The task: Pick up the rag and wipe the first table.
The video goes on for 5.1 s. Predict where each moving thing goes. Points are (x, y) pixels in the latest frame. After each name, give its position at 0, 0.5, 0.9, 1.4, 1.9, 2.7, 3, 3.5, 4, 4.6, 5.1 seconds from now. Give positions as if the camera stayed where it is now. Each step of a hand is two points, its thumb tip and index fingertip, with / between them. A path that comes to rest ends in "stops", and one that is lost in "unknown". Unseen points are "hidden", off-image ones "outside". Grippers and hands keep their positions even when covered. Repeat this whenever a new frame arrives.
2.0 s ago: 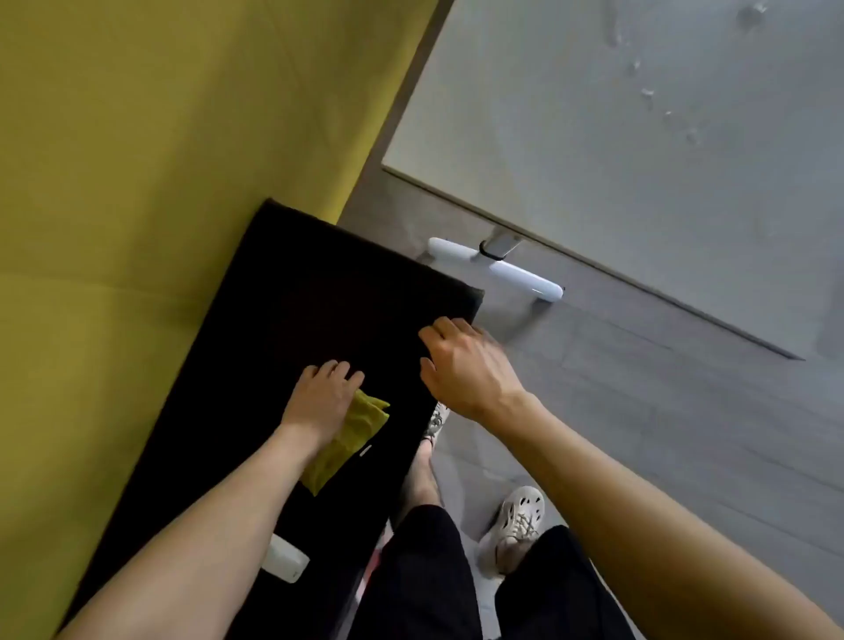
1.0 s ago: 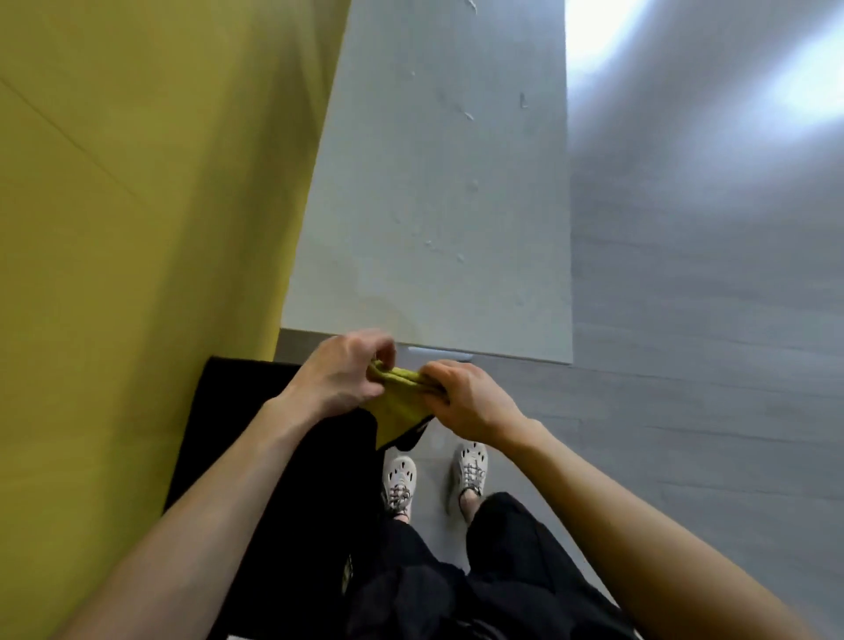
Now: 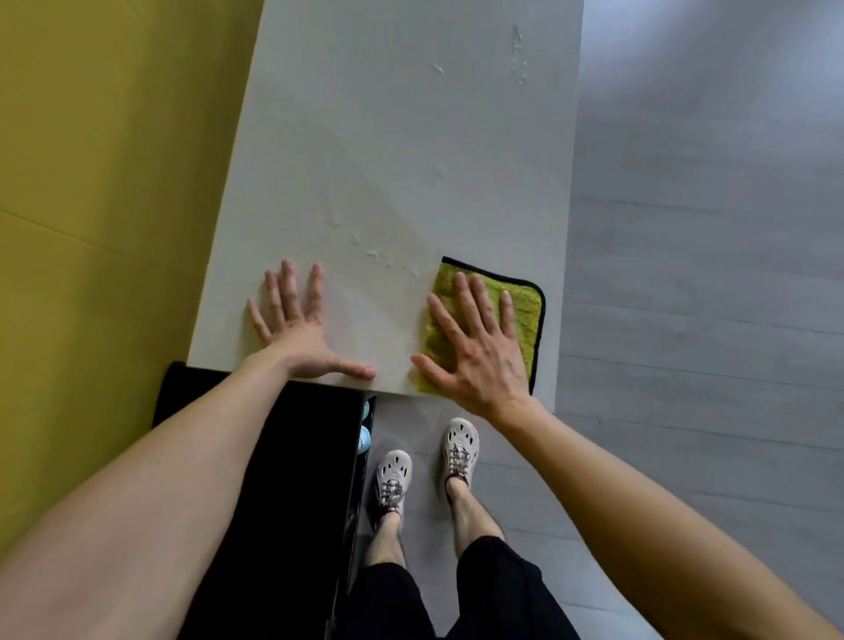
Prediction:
yellow-green rag with black trim: (481, 327) (463, 346) (448, 325) (357, 329) (309, 285) (238, 254) (300, 159) (319, 207) (270, 336) (296, 354) (260, 338)
left hand: (380, 372)/(311, 264) (385, 376)/(315, 267) (383, 374)/(312, 263) (304, 359)/(204, 274) (305, 356)/(199, 270) (243, 355)/(209, 361) (236, 349)/(195, 360) (224, 368)/(187, 349) (165, 394)/(193, 341) (157, 393)/(197, 332) (138, 426)/(154, 379)
right hand: (418, 353)/(442, 290) (415, 375)/(422, 310) (403, 344)/(410, 284) (313, 360)/(299, 307) (286, 324)/(254, 290) (215, 296)/(193, 249) (269, 177)/(262, 129) (289, 224)/(302, 172) (233, 345)/(254, 293) (265, 377)/(271, 324) (228, 345)/(229, 293)

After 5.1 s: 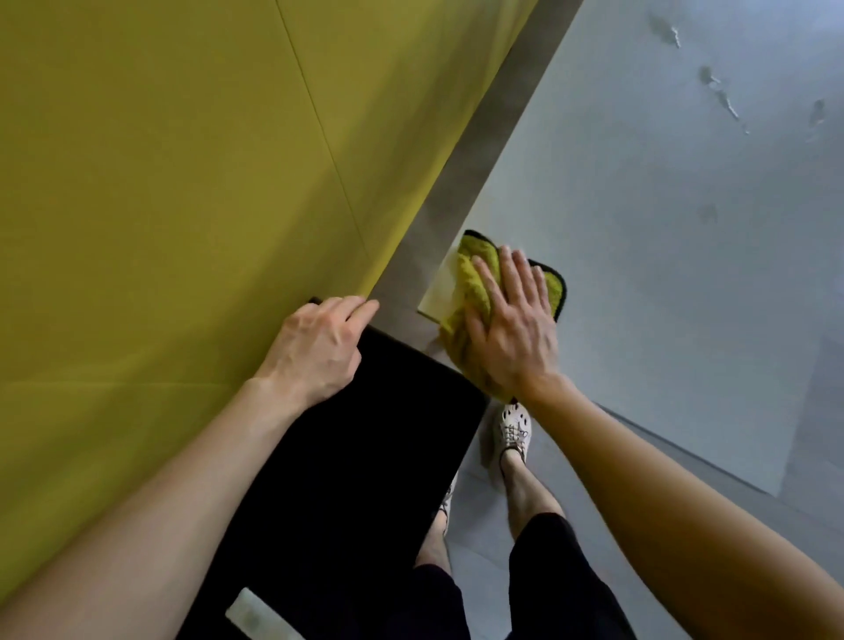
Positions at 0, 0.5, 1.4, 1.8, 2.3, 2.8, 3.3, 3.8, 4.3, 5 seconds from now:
yellow-green rag with black trim: (504, 306) (650, 386) (672, 385) (698, 360) (695, 296) (694, 267) (638, 176) (618, 49) (563, 187) (613, 187)
left hand: (340, 348)/(363, 308) (416, 331)/(445, 282) (577, 318)/(559, 241) (652, 341)/(618, 204) (647, 347)/(602, 216) (626, 328)/(601, 212) (531, 212)/(507, 176) (510, 231)/(463, 196) (520, 231)/(468, 192) (511, 215)/(466, 185)
right hand: (467, 301)/(483, 252) (612, 369)/(661, 337) (627, 379)/(649, 328) (654, 383)/(658, 319) (687, 338)/(655, 292) (688, 308)/(655, 277) (613, 207)/(584, 179) (572, 52)/(563, 39) (549, 211)/(538, 201) (593, 210)/(570, 177)

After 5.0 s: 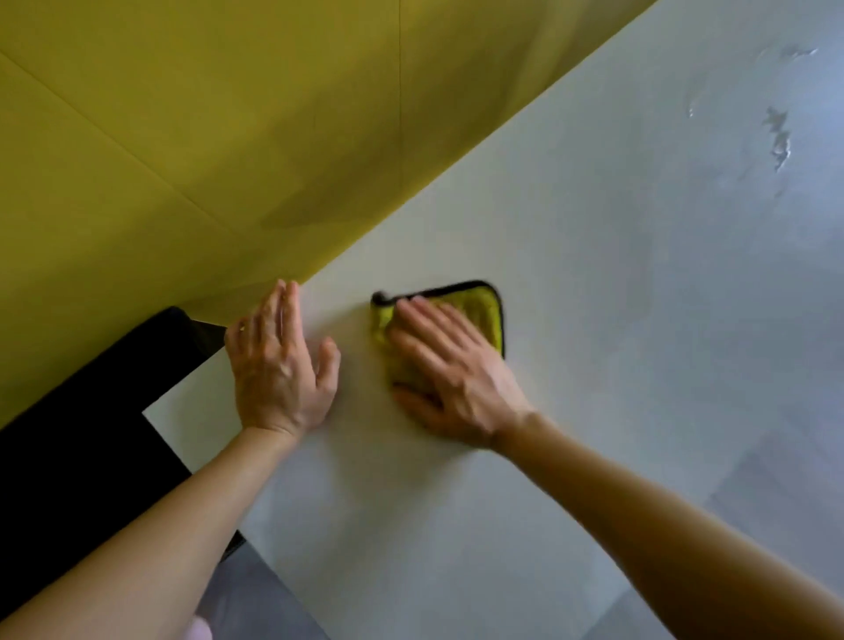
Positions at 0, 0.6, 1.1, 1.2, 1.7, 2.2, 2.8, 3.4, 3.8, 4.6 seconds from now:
yellow-green rag with black trim: (442, 350) (687, 304) (585, 439) (610, 429) (778, 371) (779, 356) (810, 322) outside (718, 316) (745, 88)
left hand: (323, 333)/(282, 280) (404, 374)/(390, 333) (478, 428)/(458, 387) (479, 432)/(459, 389) (495, 434)/(473, 388) (498, 430)/(470, 386) (512, 439)/(502, 389) (606, 308)/(581, 273) (570, 258)/(545, 218) (572, 255)/(545, 219)
right hand: (404, 369)/(400, 317) (628, 300)/(644, 244) (543, 461)/(534, 419) (586, 452)/(568, 416) (714, 360)/(726, 326) (700, 348)/(733, 300) (738, 323)/(782, 252) (790, 271)/(819, 218) (687, 355)/(663, 298) (687, 83)/(705, 45)

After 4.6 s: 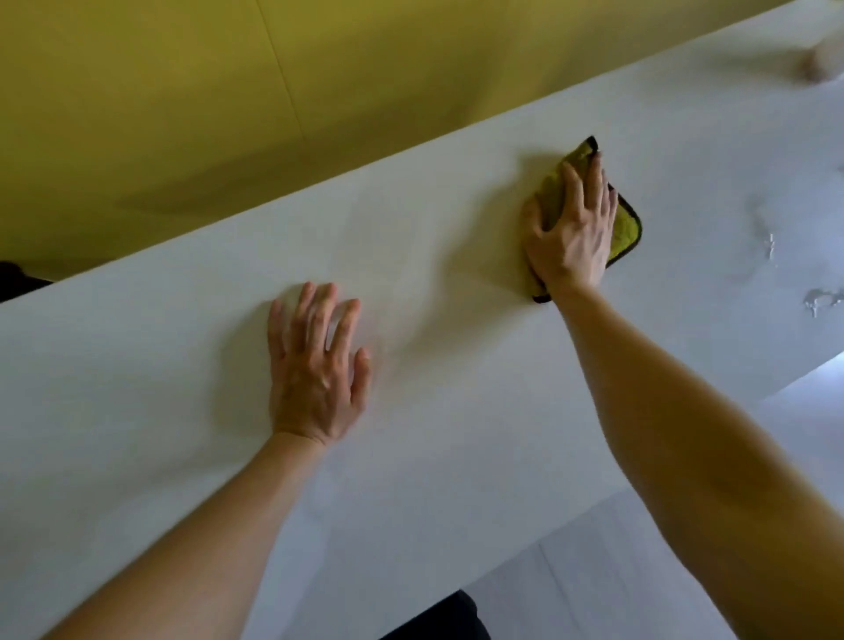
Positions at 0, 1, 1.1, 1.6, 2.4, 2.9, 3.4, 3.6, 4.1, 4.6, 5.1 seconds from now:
yellow-green rag with black trim: (583, 222) (576, 144) (533, 162) (583, 126) (522, 200) (678, 83) (709, 79) (631, 156) (681, 159) (735, 154) (767, 205)
left hand: (355, 341)/(341, 296) (345, 337)/(308, 291) (344, 338)/(307, 292) (348, 335)/(312, 290) (378, 322)/(353, 283) (523, 265)/(493, 228) (520, 267)/(490, 231) (524, 262)/(491, 230) (525, 263)/(493, 230) (519, 266)/(497, 228) (521, 265)/(505, 228)
right hand: (526, 200)/(560, 166) (532, 126)/(547, 94) (479, 150)/(497, 117) (538, 109)/(549, 81) (471, 205)/(471, 166) (630, 82)/(645, 57) (662, 78)/(671, 30) (586, 158)/(589, 113) (631, 155)/(640, 121) (683, 141)/(708, 100) (718, 186)/(745, 147)

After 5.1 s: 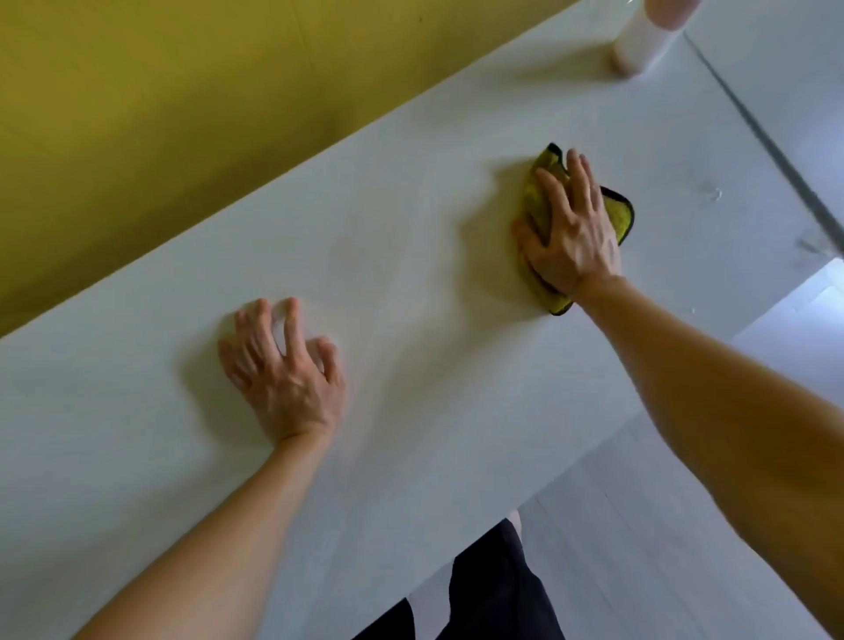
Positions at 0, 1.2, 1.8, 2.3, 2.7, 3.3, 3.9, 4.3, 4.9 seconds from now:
yellow-green rag with black trim: (572, 227) (657, 318) (712, 345) (778, 281) (699, 285) (664, 265) (706, 192) (669, 211) (605, 246)
pink and white bottle: (659, 21) (659, 21) (659, 21) (659, 21) (659, 21) (659, 21) (656, 4) (427, 97) (386, 130)
left hand: (313, 338)/(287, 303) (356, 343)/(353, 307) (420, 354)/(407, 305) (581, 309)/(559, 239) (576, 340)/(553, 202) (606, 287)/(550, 201) (660, 43)/outside (457, 117)/(400, 55) (571, 265)/(550, 247)
right hand: (514, 215)/(540, 167) (609, 295)/(627, 259) (654, 319)/(683, 285) (725, 253)/(752, 219) (664, 313)/(647, 265) (630, 276)/(618, 233) (655, 189)/(671, 145) (617, 214)/(622, 171) (613, 210)/(590, 159)

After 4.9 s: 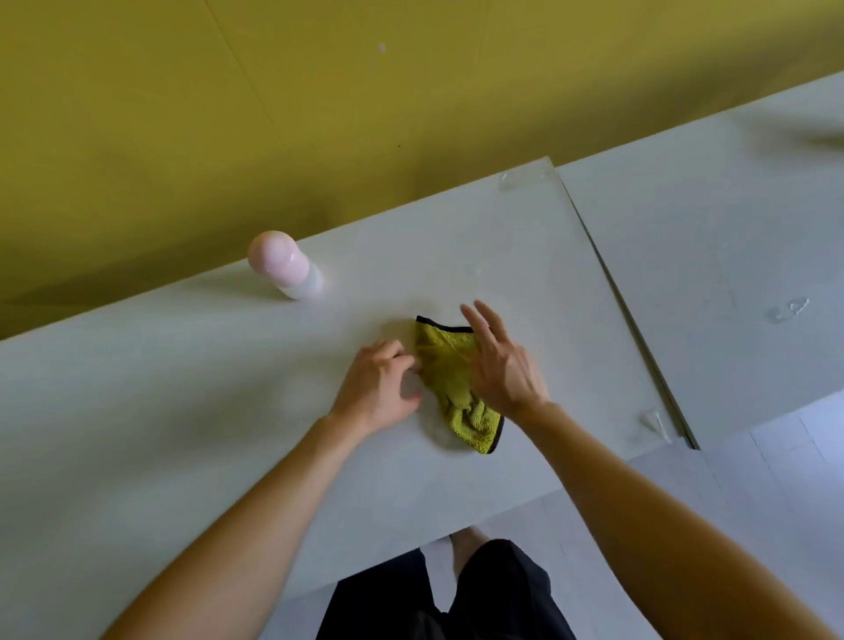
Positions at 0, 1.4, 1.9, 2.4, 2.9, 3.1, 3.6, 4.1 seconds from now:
yellow-green rag with black trim: (462, 383) (482, 333) (496, 263) (464, 323) (436, 275) (508, 261) (417, 255) (391, 254)
left hand: (425, 393)/(417, 372) (403, 395)/(397, 275) (403, 399)/(392, 280) (405, 400)/(390, 282) (400, 399)/(374, 277) (397, 395)/(321, 310) (398, 392)/(312, 314) (399, 390)/(312, 315)
right hand: (480, 353)/(466, 307) (436, 348)/(432, 297) (447, 257)/(473, 217) (425, 346)/(403, 298) (382, 277)/(391, 227) (460, 259)/(466, 215) (374, 255)/(368, 215) (342, 250)/(339, 212)

